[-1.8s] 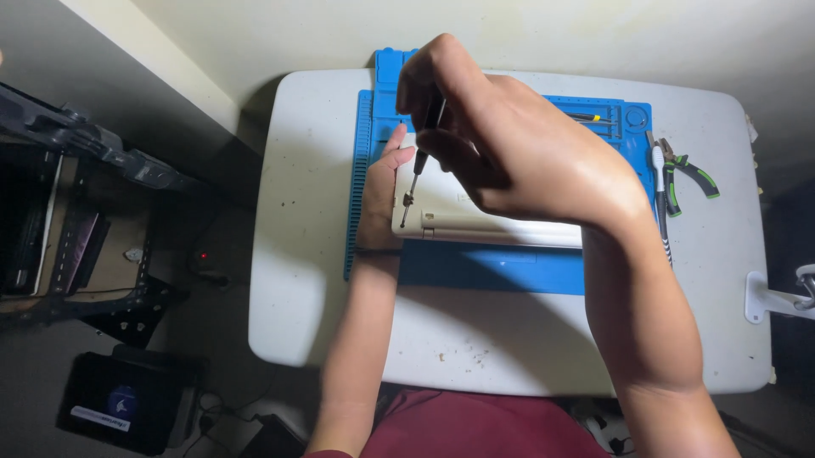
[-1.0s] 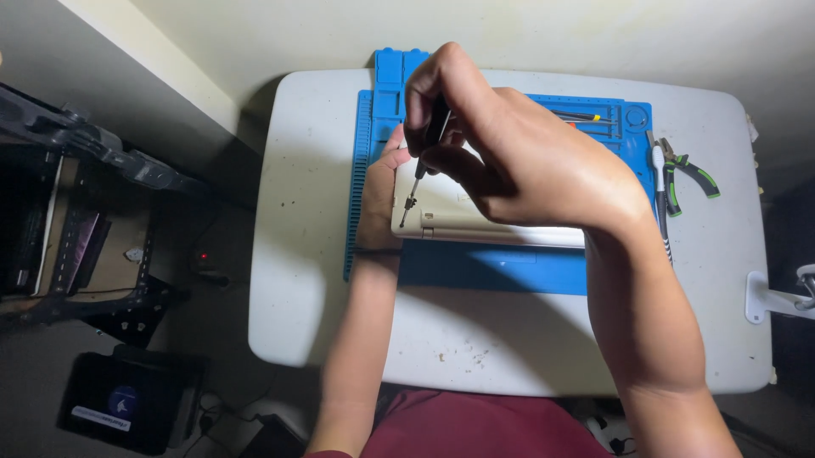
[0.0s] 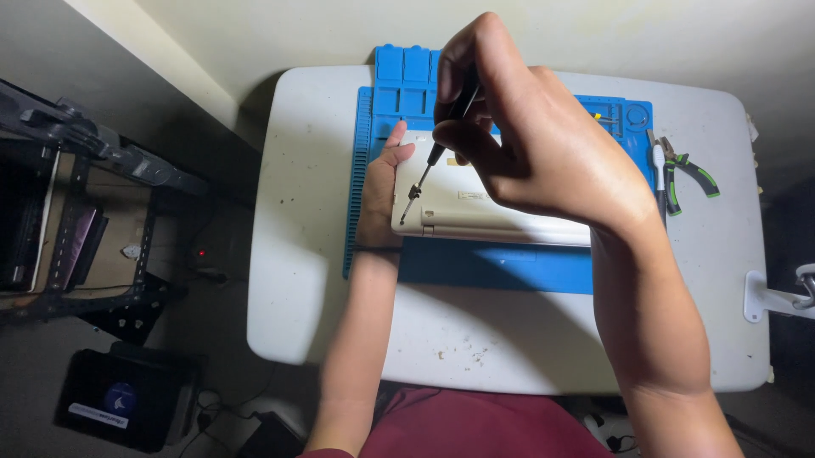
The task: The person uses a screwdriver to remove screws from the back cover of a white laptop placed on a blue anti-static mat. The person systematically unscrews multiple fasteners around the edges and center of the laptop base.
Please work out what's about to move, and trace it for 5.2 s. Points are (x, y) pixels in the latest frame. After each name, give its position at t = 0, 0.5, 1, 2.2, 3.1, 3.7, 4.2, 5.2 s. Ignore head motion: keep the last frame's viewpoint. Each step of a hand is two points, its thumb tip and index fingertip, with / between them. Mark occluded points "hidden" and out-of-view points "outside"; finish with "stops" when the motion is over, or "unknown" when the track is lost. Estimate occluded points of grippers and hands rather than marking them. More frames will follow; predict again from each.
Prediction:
black screwdriver with blue cap: (437, 151) (433, 153) (420, 170) (426, 161) (428, 159) (434, 157) (428, 161) (423, 175)
right hand: (454, 130)/(458, 89) (447, 137)/(449, 102) (420, 146)/(427, 125) (441, 148)/(439, 119) (425, 158)/(439, 112) (439, 145)/(454, 103) (431, 155)/(441, 115) (442, 163)/(436, 137)

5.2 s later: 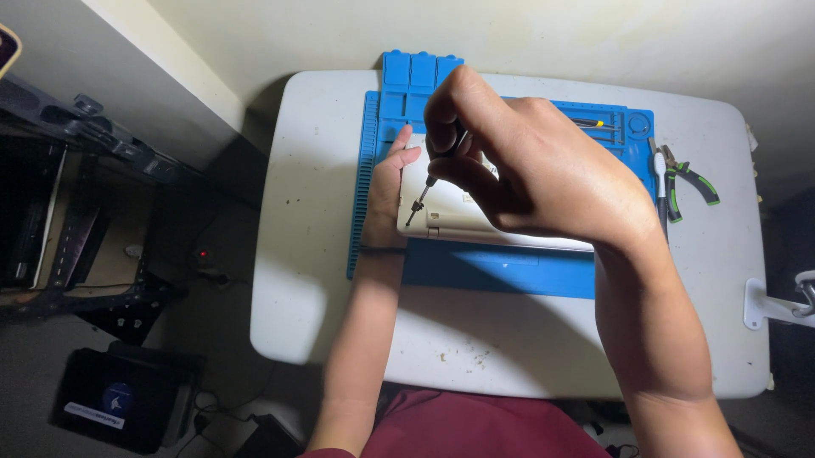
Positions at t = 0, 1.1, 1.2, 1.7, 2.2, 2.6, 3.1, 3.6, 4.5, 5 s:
black screwdriver with blue cap: (434, 174) (458, 145) (488, 129) (617, 144) (613, 157) (599, 158) (589, 164) (587, 158) (570, 160) (597, 177)
left hand: (416, 151)/(410, 125) (417, 153)/(409, 127) (415, 152)/(410, 129) (420, 157)/(412, 130) (431, 159)/(417, 124) (421, 167)/(417, 131) (425, 175)/(422, 136) (464, 175)/(461, 143) (530, 176)/(534, 167) (430, 181)/(403, 167)
right hand: (453, 164)/(449, 138) (468, 126)/(497, 98) (502, 101)/(547, 81) (650, 135)/(675, 132) (647, 154)/(662, 158) (639, 153)/(657, 157) (627, 153)/(651, 155) (626, 147)/(653, 149) (596, 146)/(626, 143) (634, 168)/(656, 166)

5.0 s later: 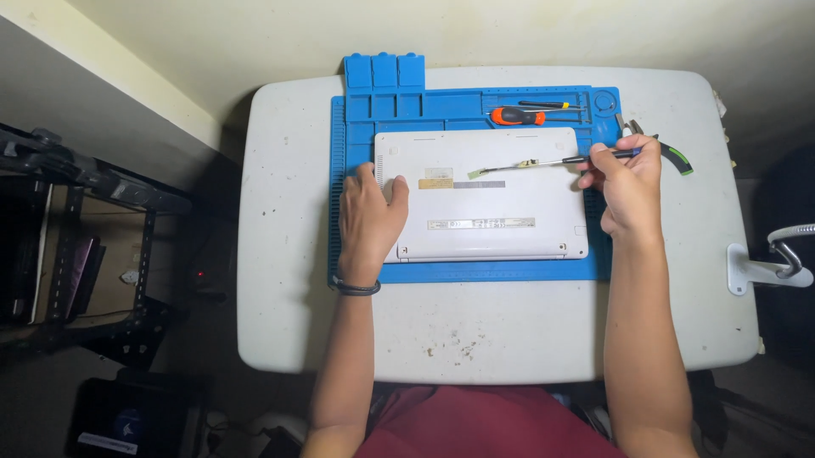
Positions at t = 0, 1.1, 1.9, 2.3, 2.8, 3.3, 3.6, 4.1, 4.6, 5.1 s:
black screwdriver with blue cap: (564, 160) (565, 169) (568, 164) (572, 161) (651, 146) (674, 199) (660, 198) (649, 193) stops
left hand: (395, 181)/(370, 170) (400, 177)/(379, 158) (401, 173)/(385, 137) (394, 160)/(391, 130) stops
right hand: (598, 148)/(620, 143) (596, 155)/(621, 150) (601, 148)/(623, 147) (609, 144)/(630, 142) (744, 114)/(747, 121) (748, 151)/(755, 162) (713, 147)/(723, 162) (676, 155)/(692, 135) (681, 168)/(677, 140) (699, 166)/(712, 146)

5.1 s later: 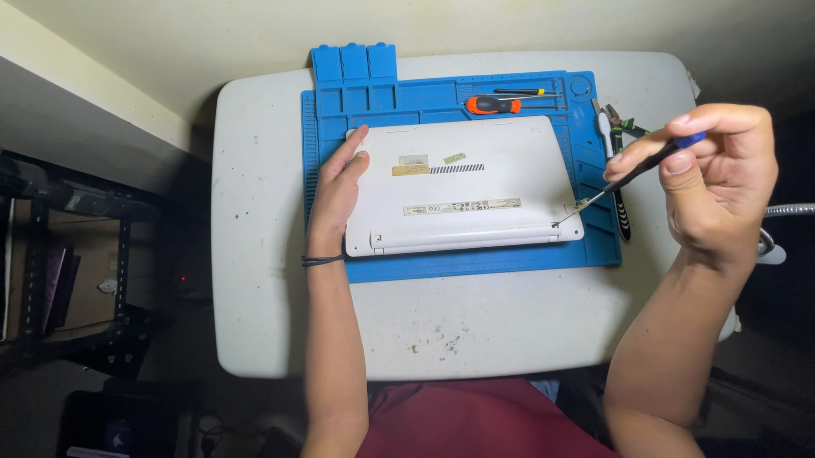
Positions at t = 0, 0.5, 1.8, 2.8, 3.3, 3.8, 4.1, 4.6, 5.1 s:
black screwdriver with blue cap: (620, 181) (609, 173) (608, 170) (609, 172) (607, 171) (615, 170) (611, 174) (603, 174) (613, 166)
right hand: (670, 151)/(683, 130) (629, 160)/(645, 115) (644, 126)/(644, 99) (650, 130)/(647, 99) (612, 136)/(641, 98) (640, 130)/(672, 74) (660, 145)/(677, 114) (649, 132)/(647, 107) (657, 128)/(696, 62)

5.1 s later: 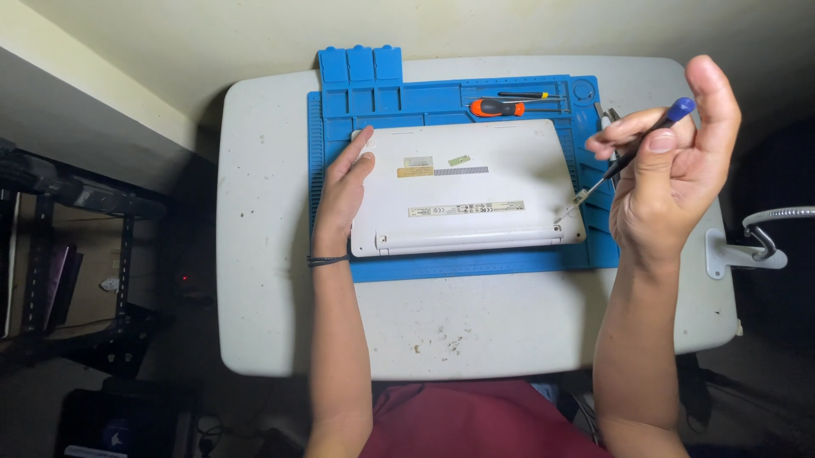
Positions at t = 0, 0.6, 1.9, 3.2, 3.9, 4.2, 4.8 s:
black screwdriver with blue cap: (616, 168) (637, 174) (613, 176) (601, 168) (612, 172) (623, 171) (621, 172)
right hand: (661, 130)/(699, 67) (703, 127)/(710, 99) (662, 137)/(666, 110) (642, 125)/(642, 94) (629, 126)/(659, 104) (654, 122)/(689, 103) (648, 126)/(681, 107)

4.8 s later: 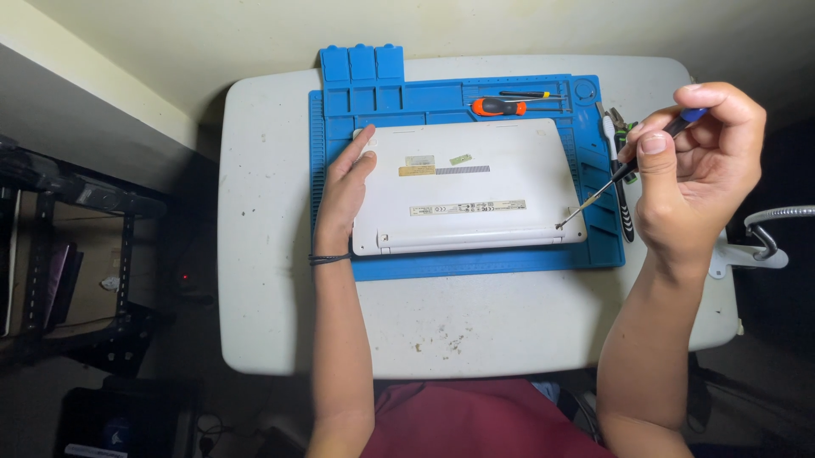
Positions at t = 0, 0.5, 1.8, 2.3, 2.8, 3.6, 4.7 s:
black screwdriver with blue cap: (625, 169) (641, 157) (550, 153) (548, 151) (550, 150) (544, 149) (516, 154)
left hand: (372, 154)/(372, 129) (373, 155)/(373, 128) (385, 169)/(373, 137) (399, 175)/(377, 141) (404, 182)/(379, 146) (470, 205)/(470, 199) (488, 183)/(488, 176)
right hand: (652, 123)/(686, 104) (700, 105)/(750, 84) (595, 120)/(607, 105) (589, 117)/(601, 102) (590, 119)/(603, 104) (587, 118)/(601, 103) (544, 121)/(573, 99)

